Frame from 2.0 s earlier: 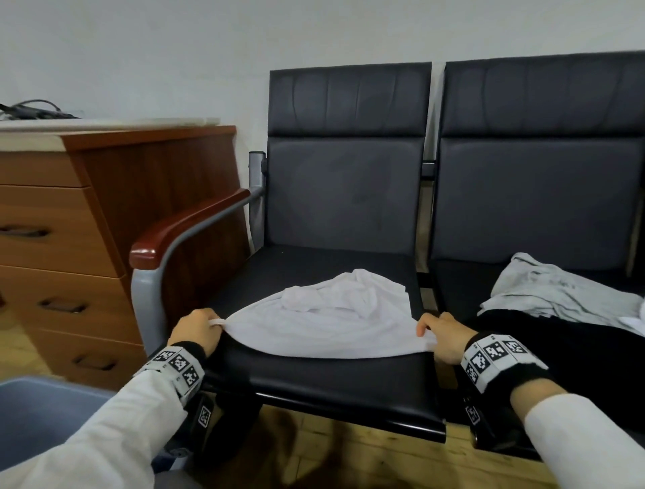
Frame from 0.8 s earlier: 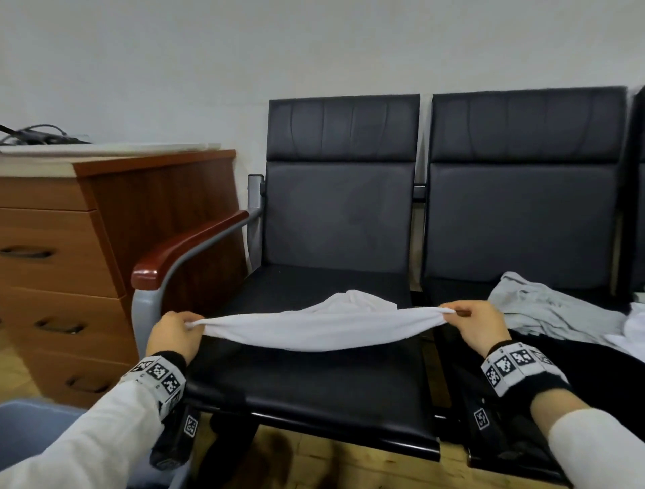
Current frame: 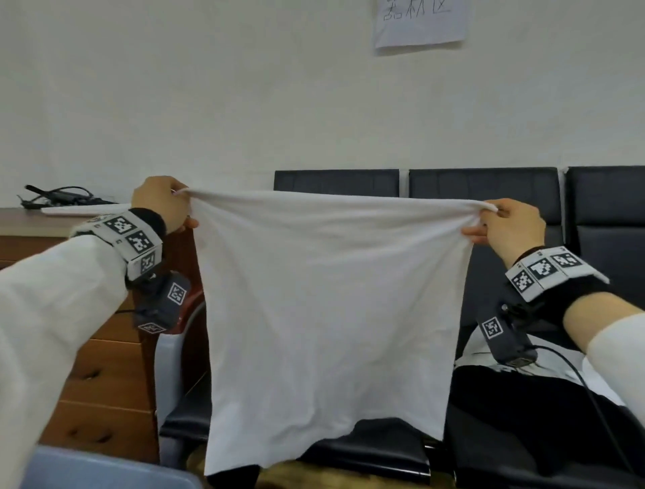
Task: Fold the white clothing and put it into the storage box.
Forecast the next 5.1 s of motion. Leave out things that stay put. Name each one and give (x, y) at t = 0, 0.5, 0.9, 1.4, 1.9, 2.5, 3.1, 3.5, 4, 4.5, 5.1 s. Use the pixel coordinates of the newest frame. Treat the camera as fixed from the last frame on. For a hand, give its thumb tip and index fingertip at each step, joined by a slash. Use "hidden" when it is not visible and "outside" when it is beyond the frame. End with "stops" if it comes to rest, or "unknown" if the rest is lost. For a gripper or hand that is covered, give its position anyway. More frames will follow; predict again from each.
white cloth: (331, 318) (330, 280) (326, 274) (328, 399) (333, 375) (343, 382) (343, 378) (353, 369) (320, 374) (325, 382) (338, 370)
left hand: (183, 190)/(190, 194) (198, 193)/(191, 193) (211, 239)/(221, 242) (212, 362)/(221, 368) (238, 329)/(243, 331) (284, 345)/(286, 347) (306, 360)/(313, 359) (351, 375)/(357, 366) (286, 346)/(298, 362) (287, 369)/(271, 358) (331, 373)/(334, 363)
right hand: (488, 214)/(476, 208) (444, 198)/(444, 194) (453, 259)/(446, 255) (441, 370)/(441, 369) (423, 337)/(421, 340) (402, 378)/(413, 381) (405, 361)/(402, 367) (407, 323)/(409, 326) (311, 333)/(310, 326) (358, 369)/(361, 363) (366, 367)/(364, 365)

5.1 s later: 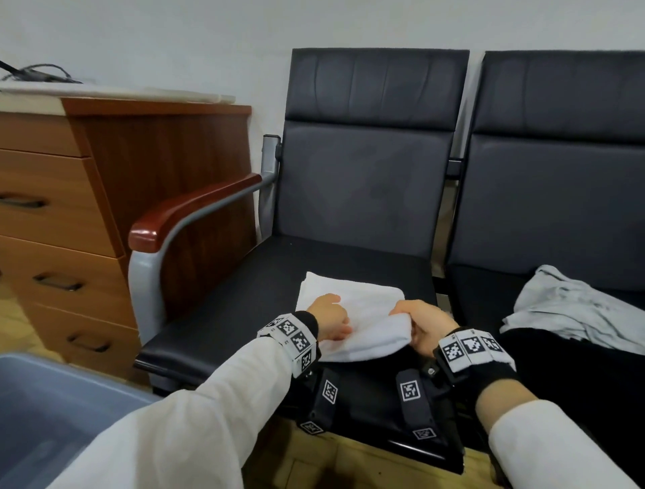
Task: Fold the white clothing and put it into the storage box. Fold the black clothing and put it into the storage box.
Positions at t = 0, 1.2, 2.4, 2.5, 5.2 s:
white cloth: (355, 318) (339, 315) (374, 285) (356, 283) outside
left hand: (346, 320)/(351, 308) (322, 314)/(306, 319) (322, 297)/(323, 297) (304, 289)/(308, 286) unknown
right hand: (392, 317)/(389, 315) (364, 310)/(359, 301) (410, 267)/(410, 267) (395, 269)/(395, 264) (114, 323)/(99, 323)

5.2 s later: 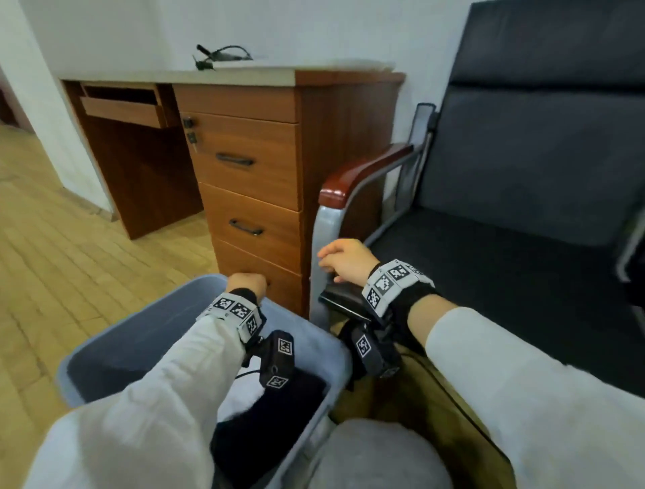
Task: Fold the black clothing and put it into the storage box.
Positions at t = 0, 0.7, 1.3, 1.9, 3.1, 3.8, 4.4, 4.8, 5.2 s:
black cloth: outside outside outside outside (581, 314) (546, 284) (538, 291) (535, 289) (550, 301)
right hand: (326, 261)/(319, 259) outside outside outside outside outside (622, 356)/(626, 344) (578, 313)/(564, 302) (577, 311)/(595, 310)

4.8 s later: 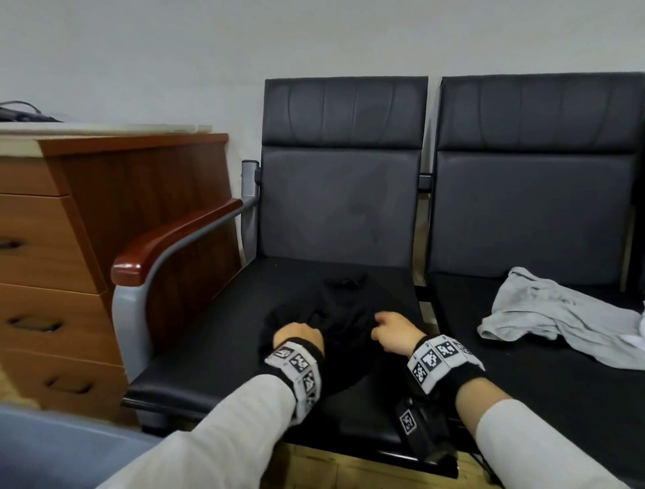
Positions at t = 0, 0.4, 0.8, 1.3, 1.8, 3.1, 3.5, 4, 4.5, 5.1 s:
black cloth: (338, 325) (351, 332) (362, 333) (345, 335) (351, 328) (354, 346) (353, 346) (355, 351) (370, 329) (363, 235)
left hand: (326, 347)/(316, 339) (302, 342)/(316, 311) (329, 334)/(321, 348) (257, 332)/(256, 328) (246, 306)/(240, 310) (217, 323)/(214, 326) (219, 323)/(217, 328) (221, 319)/(237, 305) (215, 263)/(215, 259) (141, 53)/(142, 62)
right hand: (370, 337)/(363, 329) (369, 337)/(384, 329) (413, 344)/(434, 327) (410, 333)/(422, 338) (459, 311)/(450, 316) (457, 339)/(461, 335) (451, 358)/(444, 347) (489, 336)/(475, 336) (515, 297)/(509, 289) outside

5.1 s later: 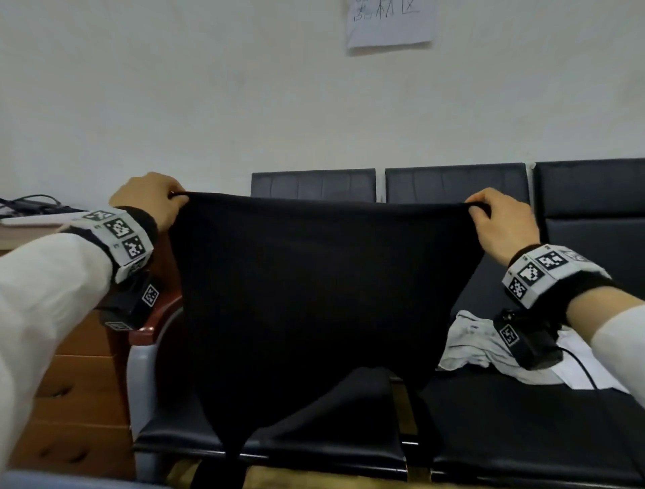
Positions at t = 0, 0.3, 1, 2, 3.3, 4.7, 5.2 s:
black cloth: (317, 292) (319, 351) (317, 269) (311, 397) (308, 388) (324, 371) (289, 381)
left hand: (183, 195)/(181, 197) (216, 234)/(192, 240) (195, 237)/(197, 244) (201, 352)/(205, 353) (251, 390)/(235, 371) (309, 360)/(308, 372) (268, 378)/(269, 371)
right hand: (475, 207)/(468, 202) (450, 241)/(443, 241) (437, 244)/(429, 238) (405, 348)/(408, 347) (376, 378)/(389, 379) (336, 332)/(330, 317) (313, 359)/(316, 344)

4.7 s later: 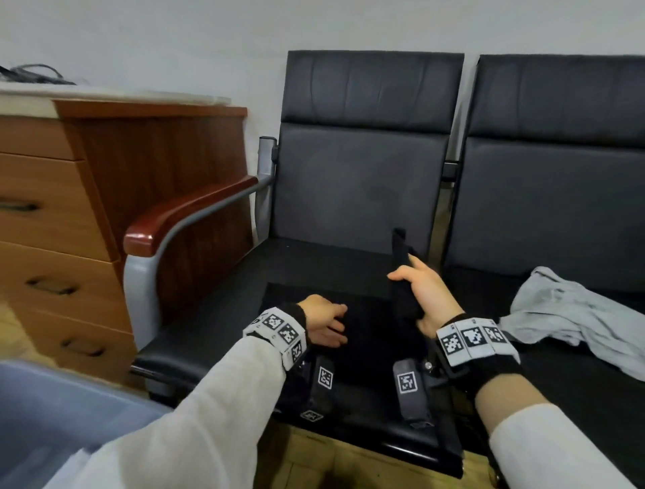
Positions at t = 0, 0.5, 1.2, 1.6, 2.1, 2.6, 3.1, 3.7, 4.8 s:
black cloth: (363, 323) (314, 323) (314, 328) (332, 330) (346, 329) (334, 317) (310, 324) (310, 317) (201, 313)
left hand: (344, 304)/(339, 316) (289, 316)/(292, 306) (257, 292)/(248, 278) (319, 340)/(309, 313) (350, 350)/(345, 313) (306, 297)/(299, 288) (300, 276)/(287, 304) (306, 318)/(278, 317) (132, 335)/(141, 331)
right hand: (386, 277)/(380, 254) (349, 303)/(352, 284) (346, 340)/(367, 323) (354, 337)/(371, 340) (359, 318)/(366, 323) (358, 315)/(353, 282) (333, 304)/(326, 286) (338, 324)/(329, 316) (235, 280)/(254, 259)

